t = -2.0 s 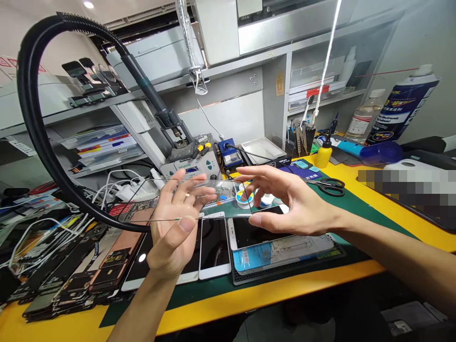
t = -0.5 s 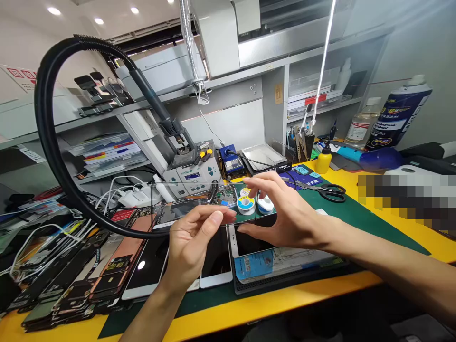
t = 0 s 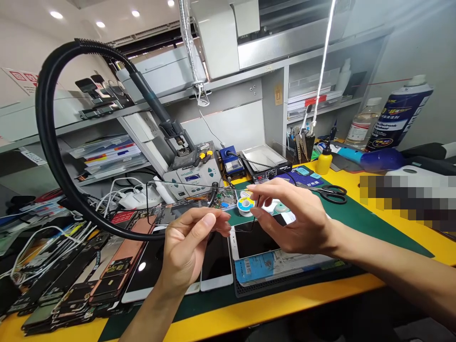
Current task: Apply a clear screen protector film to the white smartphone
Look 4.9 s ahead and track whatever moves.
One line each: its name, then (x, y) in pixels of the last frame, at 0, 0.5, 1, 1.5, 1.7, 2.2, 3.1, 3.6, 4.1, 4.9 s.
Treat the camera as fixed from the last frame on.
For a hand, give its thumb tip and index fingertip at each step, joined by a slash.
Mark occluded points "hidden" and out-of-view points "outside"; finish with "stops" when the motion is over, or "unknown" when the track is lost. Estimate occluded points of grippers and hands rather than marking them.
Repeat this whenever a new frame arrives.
clear black-edged screen protector: (202, 204) (202, 201) (199, 195) (199, 197) (201, 197) (203, 198) (204, 199) (217, 215) (220, 221) (220, 227)
left hand: (213, 216)/(219, 215) (213, 214)/(221, 214) (204, 207)/(211, 209) (206, 209)/(215, 214) (211, 212)/(219, 217) (207, 206)/(214, 211) (208, 206)/(216, 212) (211, 207)/(216, 204) (220, 211)/(222, 206) (217, 215)/(221, 217)
right hand: (257, 212)/(246, 193) (260, 214)/(246, 199) (244, 217)/(241, 217) (244, 222)/(249, 225) (242, 222)/(251, 230) (246, 225)/(246, 225) (242, 229)/(244, 233) (240, 232)/(243, 237) (239, 227)/(251, 242) (242, 257)/(248, 255)

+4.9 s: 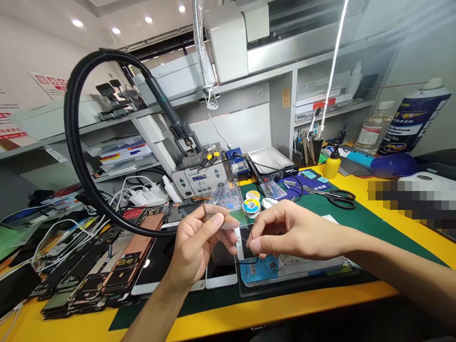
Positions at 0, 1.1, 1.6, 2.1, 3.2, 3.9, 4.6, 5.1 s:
clear black-edged screen protector: (228, 226) (243, 245) (239, 247) (250, 248) (244, 254) stops
left hand: (225, 215)/(229, 217) (239, 237)/(242, 242) (234, 236)/(238, 238) (248, 238)/(249, 242) (242, 234)/(245, 237) (242, 234)/(248, 238) (244, 239)/(249, 242) (241, 235)/(243, 236)
right hand: (249, 256)/(254, 255) (265, 190)/(269, 210) (257, 217)/(264, 224) (258, 196)/(266, 210) (258, 203)/(260, 215) (256, 217)/(258, 226) (257, 203)/(259, 220) (254, 215)/(260, 230)

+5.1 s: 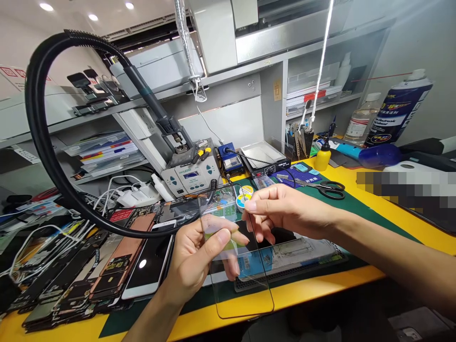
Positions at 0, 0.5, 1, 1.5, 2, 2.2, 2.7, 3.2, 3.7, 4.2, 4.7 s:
clear black-edged screen protector: (234, 251) (235, 252) (230, 244) (231, 225) (232, 227) (234, 225) (234, 226) (243, 232) (216, 202) (219, 210) (220, 205)
left hand: (232, 231)/(235, 232) (234, 233)/(238, 233) (227, 223)/(233, 220) (206, 220)/(222, 213) (205, 211)/(227, 218) (208, 213)/(227, 217) (214, 219)/(227, 222) (222, 229)/(230, 245) (198, 217)/(211, 221) (205, 226)/(217, 233) (206, 222)/(212, 249)
right hand: (245, 211)/(252, 225) (246, 207)/(254, 217) (243, 226)/(248, 231) (242, 209)/(247, 217) (241, 212)/(247, 219) (241, 210)/(247, 216) (242, 208)/(243, 212) (242, 208)/(246, 215) (244, 217)/(232, 197) (247, 215)/(233, 221) (246, 211)/(236, 213)

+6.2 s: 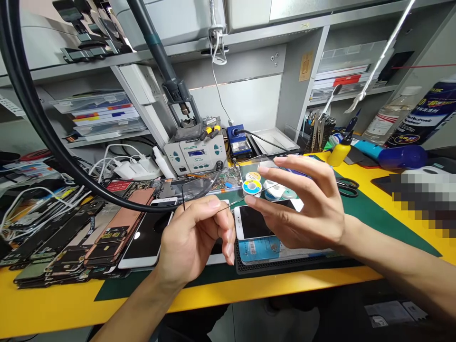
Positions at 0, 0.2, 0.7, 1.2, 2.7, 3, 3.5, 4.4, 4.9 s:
left hand: (221, 203)/(225, 230) (220, 203)/(225, 231) (227, 204)/(233, 234) (216, 198)/(221, 224) (220, 209)/(235, 241) (219, 210)/(236, 245) (215, 214)/(229, 245) (214, 213)/(231, 246) (218, 215)/(235, 248)
right hand: (261, 207)/(249, 201) (260, 207)/(250, 200) (259, 215)/(241, 211) (262, 201)/(252, 194) (272, 198)/(279, 137) (277, 185)/(279, 135) (300, 165)/(282, 135) (292, 176)/(281, 134) (307, 159)/(281, 137)

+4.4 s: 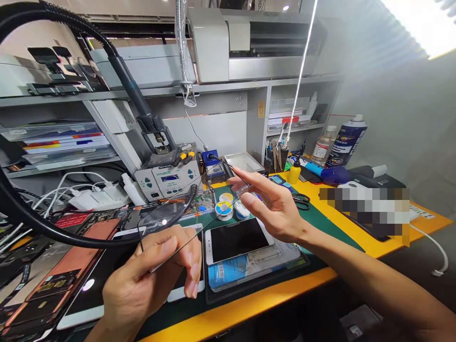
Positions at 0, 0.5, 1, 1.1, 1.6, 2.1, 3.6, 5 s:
clear black-edged screen protector: (199, 213) (199, 213) (210, 226) (213, 225) (216, 222) (212, 215) (212, 214) (237, 225)
left hand: (175, 240)/(188, 270) (178, 242)/(193, 271) (210, 250)/(211, 264) (210, 249)/(213, 261) (209, 246)/(211, 256) (207, 239)/(208, 257) (188, 230)/(177, 210) (213, 250)/(204, 213)
right hand: (242, 200)/(232, 167) (251, 187)/(233, 170) (242, 187)/(238, 185) (238, 188)/(238, 188) (244, 181)/(240, 190) (242, 183)/(241, 190) (242, 188)/(243, 190) (275, 240)/(254, 209)

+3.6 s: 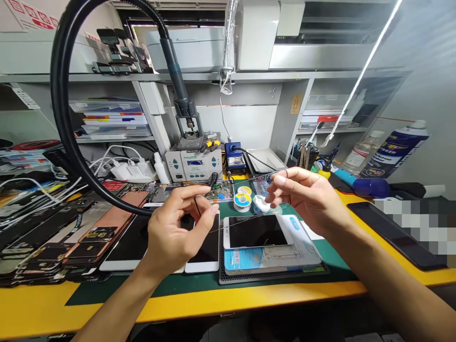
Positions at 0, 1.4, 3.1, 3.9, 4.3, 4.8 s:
clear black-edged screen protector: (241, 200) (259, 217) (259, 229) stops
left hand: (215, 211)/(209, 190) (234, 236)/(228, 199) (221, 234)/(226, 206) (221, 246)/(231, 211) stops
right hand: (276, 179)/(275, 183) (299, 240)/(279, 205) (292, 244)/(279, 218) (293, 245)/(277, 216) stops

